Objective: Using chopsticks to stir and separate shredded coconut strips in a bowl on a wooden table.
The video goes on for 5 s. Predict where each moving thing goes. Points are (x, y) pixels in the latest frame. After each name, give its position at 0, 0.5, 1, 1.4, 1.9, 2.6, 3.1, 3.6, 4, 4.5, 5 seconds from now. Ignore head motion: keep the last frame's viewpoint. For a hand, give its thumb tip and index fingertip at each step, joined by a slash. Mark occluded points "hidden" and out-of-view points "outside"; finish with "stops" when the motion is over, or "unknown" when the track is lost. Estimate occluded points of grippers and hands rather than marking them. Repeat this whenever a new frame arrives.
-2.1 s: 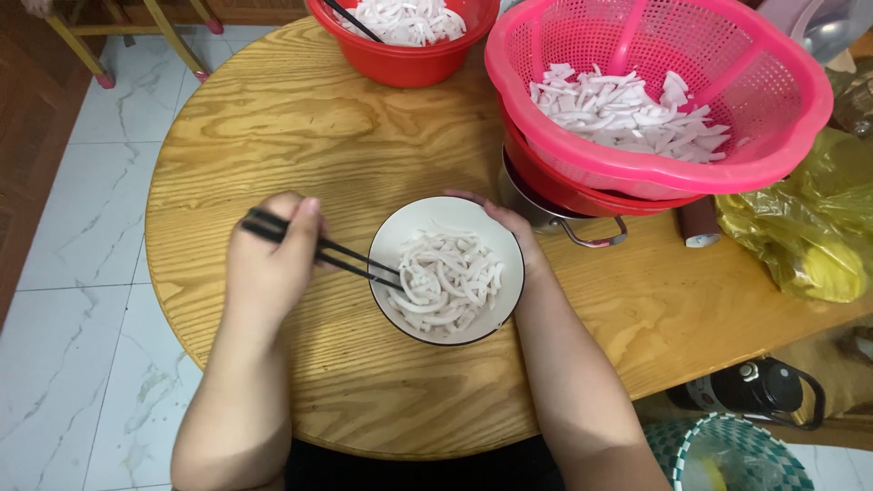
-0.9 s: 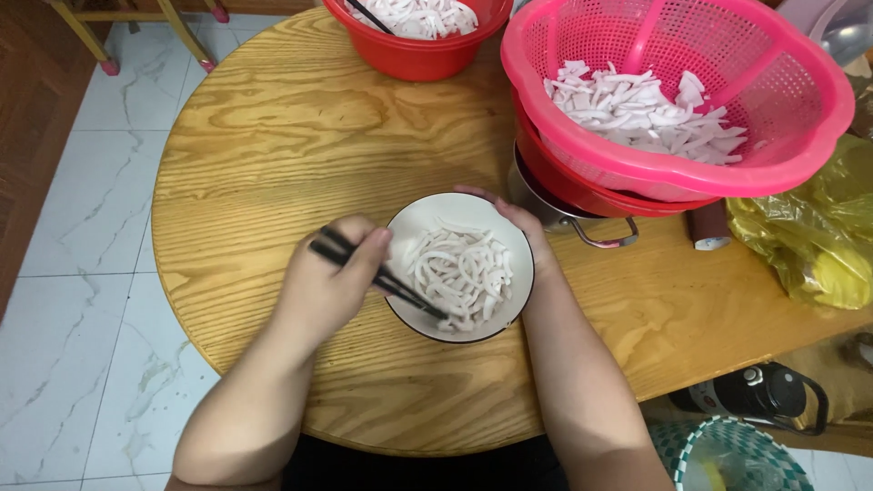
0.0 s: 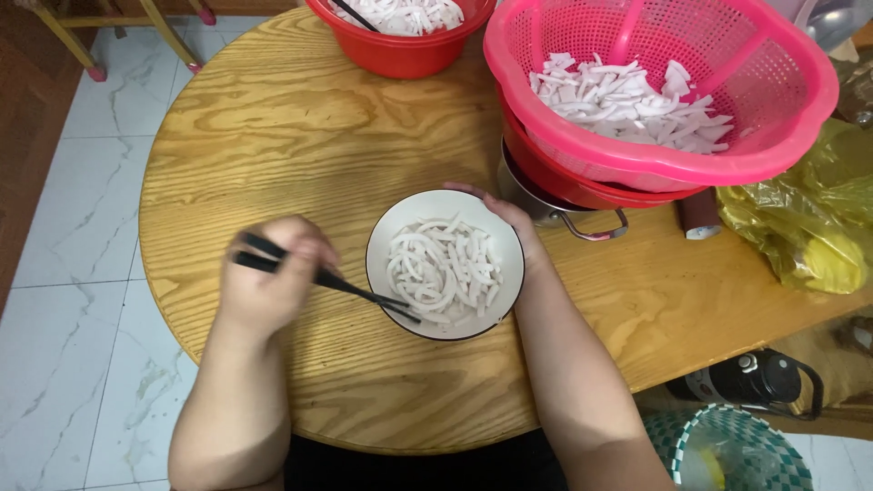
pair of black chopsticks: (327, 278) (377, 279) (393, 275) (358, 321) (409, 290) (391, 306) (388, 316) (386, 270) (363, 252) (325, 249) (370, 232)
left hand: (320, 239)/(336, 265) (401, 274)/(401, 269) (414, 263)/(392, 276) (342, 324)/(364, 325) (431, 313)/(413, 302) (410, 308)/(396, 310) (423, 314)/(404, 315) (409, 277)/(398, 269) (362, 216)/(370, 237) (324, 204)/(334, 227) (348, 184)/(372, 205)

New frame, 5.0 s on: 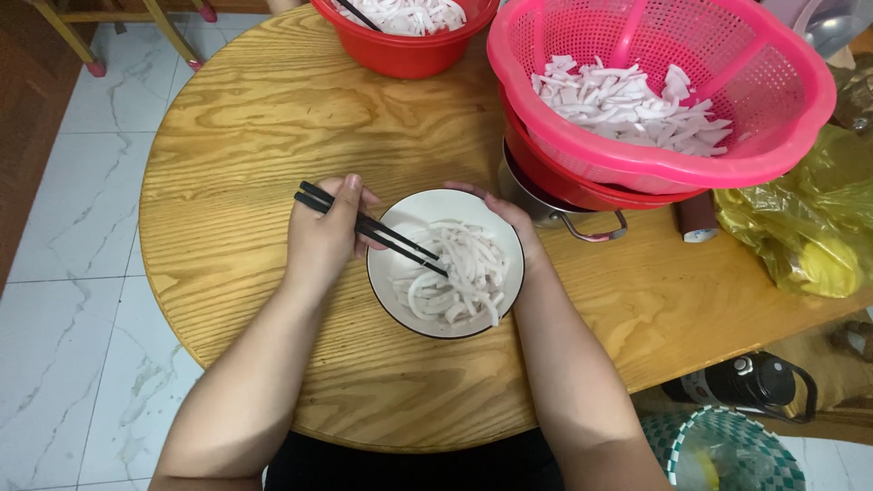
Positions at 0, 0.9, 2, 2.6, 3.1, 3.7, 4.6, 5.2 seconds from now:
pair of black chopsticks: (371, 228) (383, 261) (343, 222) (375, 249) (339, 237) (364, 220) (361, 229) (381, 209)
left hand: (350, 179)/(373, 200) (391, 228)/(379, 247) (338, 181)/(347, 205) (362, 197)/(372, 216) (326, 192)/(342, 209) (349, 179)/(367, 194) (359, 191)/(364, 203) (360, 177)/(370, 188)

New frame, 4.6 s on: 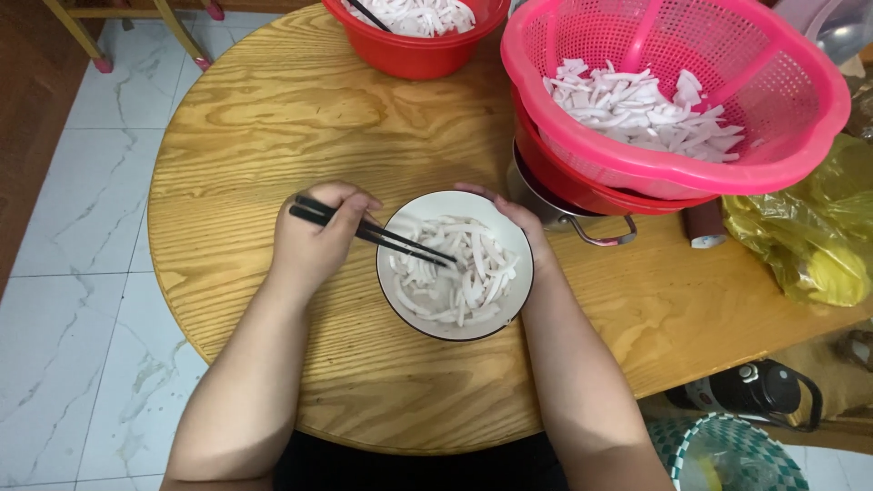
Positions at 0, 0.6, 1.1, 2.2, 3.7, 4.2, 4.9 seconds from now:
pair of black chopsticks: (372, 232) (392, 212) (385, 247) (371, 217) (379, 216) (394, 257) (354, 213)
left hand: (371, 194)/(376, 206) (371, 180)/(381, 191) (383, 207)/(387, 231) (356, 169)/(372, 196) (374, 186)/(382, 205) (392, 213)/(394, 233) (376, 168)/(354, 195)

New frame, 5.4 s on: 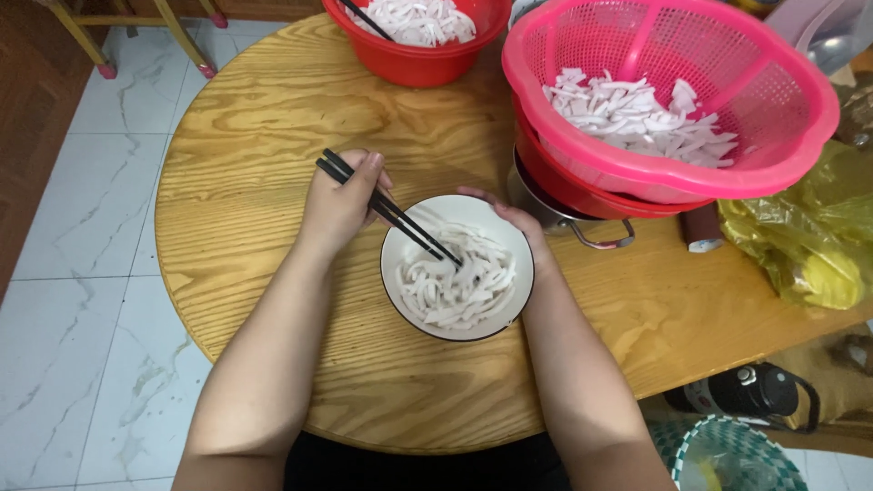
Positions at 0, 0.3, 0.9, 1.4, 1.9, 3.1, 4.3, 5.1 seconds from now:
pair of black chopsticks: (387, 209) (369, 237) (365, 215) (350, 205) (385, 192) (362, 200) (324, 209) (386, 216)
white black-rimmed bowl of coconut strips: (457, 267) (457, 266) (452, 236) (450, 233) (450, 243) (451, 269) stops
left hand: (373, 155)/(386, 182) (365, 175)/(372, 200) (379, 189)/(374, 196) (345, 173)/(351, 190) (381, 170)/(381, 179) (355, 167)/(358, 180) (305, 156)/(312, 178) (382, 174)/(385, 196)
right hand: (498, 206)/(462, 187) (500, 206)/(464, 188) (505, 203)/(484, 175) (504, 198)/(485, 173) (501, 203)/(478, 178) (506, 206)/(454, 192) stops

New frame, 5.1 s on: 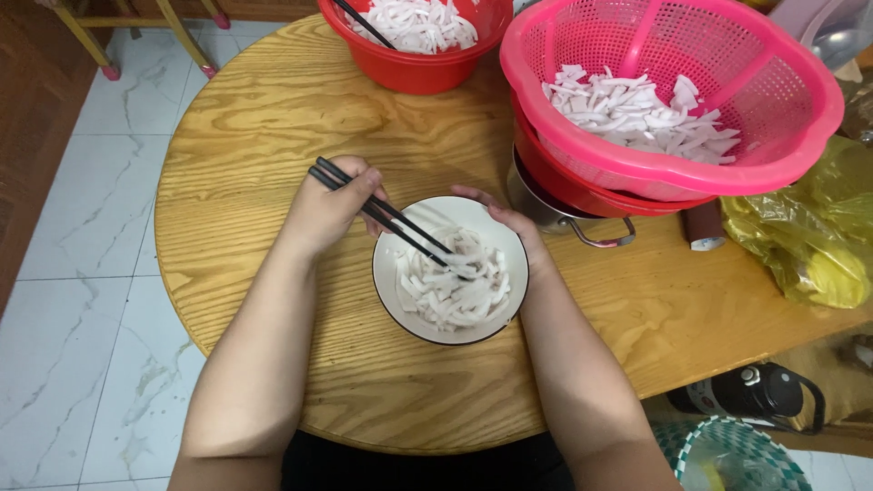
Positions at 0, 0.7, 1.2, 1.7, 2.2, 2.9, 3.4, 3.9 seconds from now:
pair of black chopsticks: (383, 214) (378, 224) (396, 242) (379, 197) (385, 230) (392, 208) (361, 237) (372, 218)
left hand: (378, 172)/(382, 194) (391, 197)/(371, 214) (412, 231)/(394, 237) (373, 163)/(378, 183) (377, 181)/(379, 200) (390, 171)/(391, 189) (352, 178)/(352, 205) (363, 169)/(363, 192)

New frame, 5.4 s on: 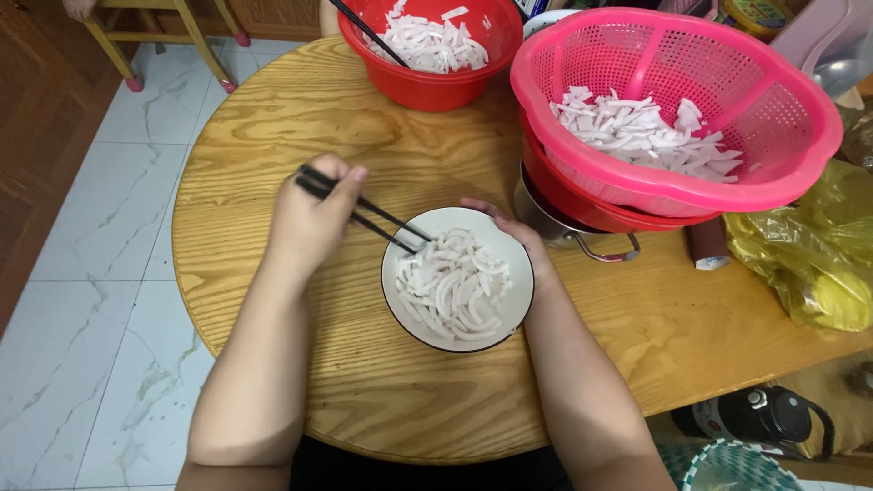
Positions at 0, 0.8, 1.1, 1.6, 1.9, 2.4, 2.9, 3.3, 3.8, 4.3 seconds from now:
pair of black chopsticks: (363, 211) (379, 238) (388, 241) (412, 252) (400, 241) (452, 282) (539, 273) (545, 268) (580, 276) (559, 260)
white black-rimmed bowl of coconut strips: (457, 278) (455, 280) (455, 281) (455, 279) (446, 286) (428, 295) (428, 295) (438, 291) (440, 294) (435, 272)
left hand: (356, 171)/(352, 191) (373, 181)/(371, 197) (392, 205)/(387, 224) (423, 221)/(413, 234) (401, 191)/(391, 214) (488, 284)/(460, 282) (417, 200)/(411, 189) (413, 192)/(453, 213) (429, 227)/(448, 219) (410, 199)/(434, 200)
right hand: (501, 221)/(467, 200) (499, 223)/(467, 202) (499, 222)/(466, 203) (498, 221)/(464, 201) (480, 214)/(450, 210) (432, 359)/(450, 237) (580, 244)/(571, 222) (589, 214)/(559, 230) (651, 243)/(600, 251) (593, 232)/(567, 240)

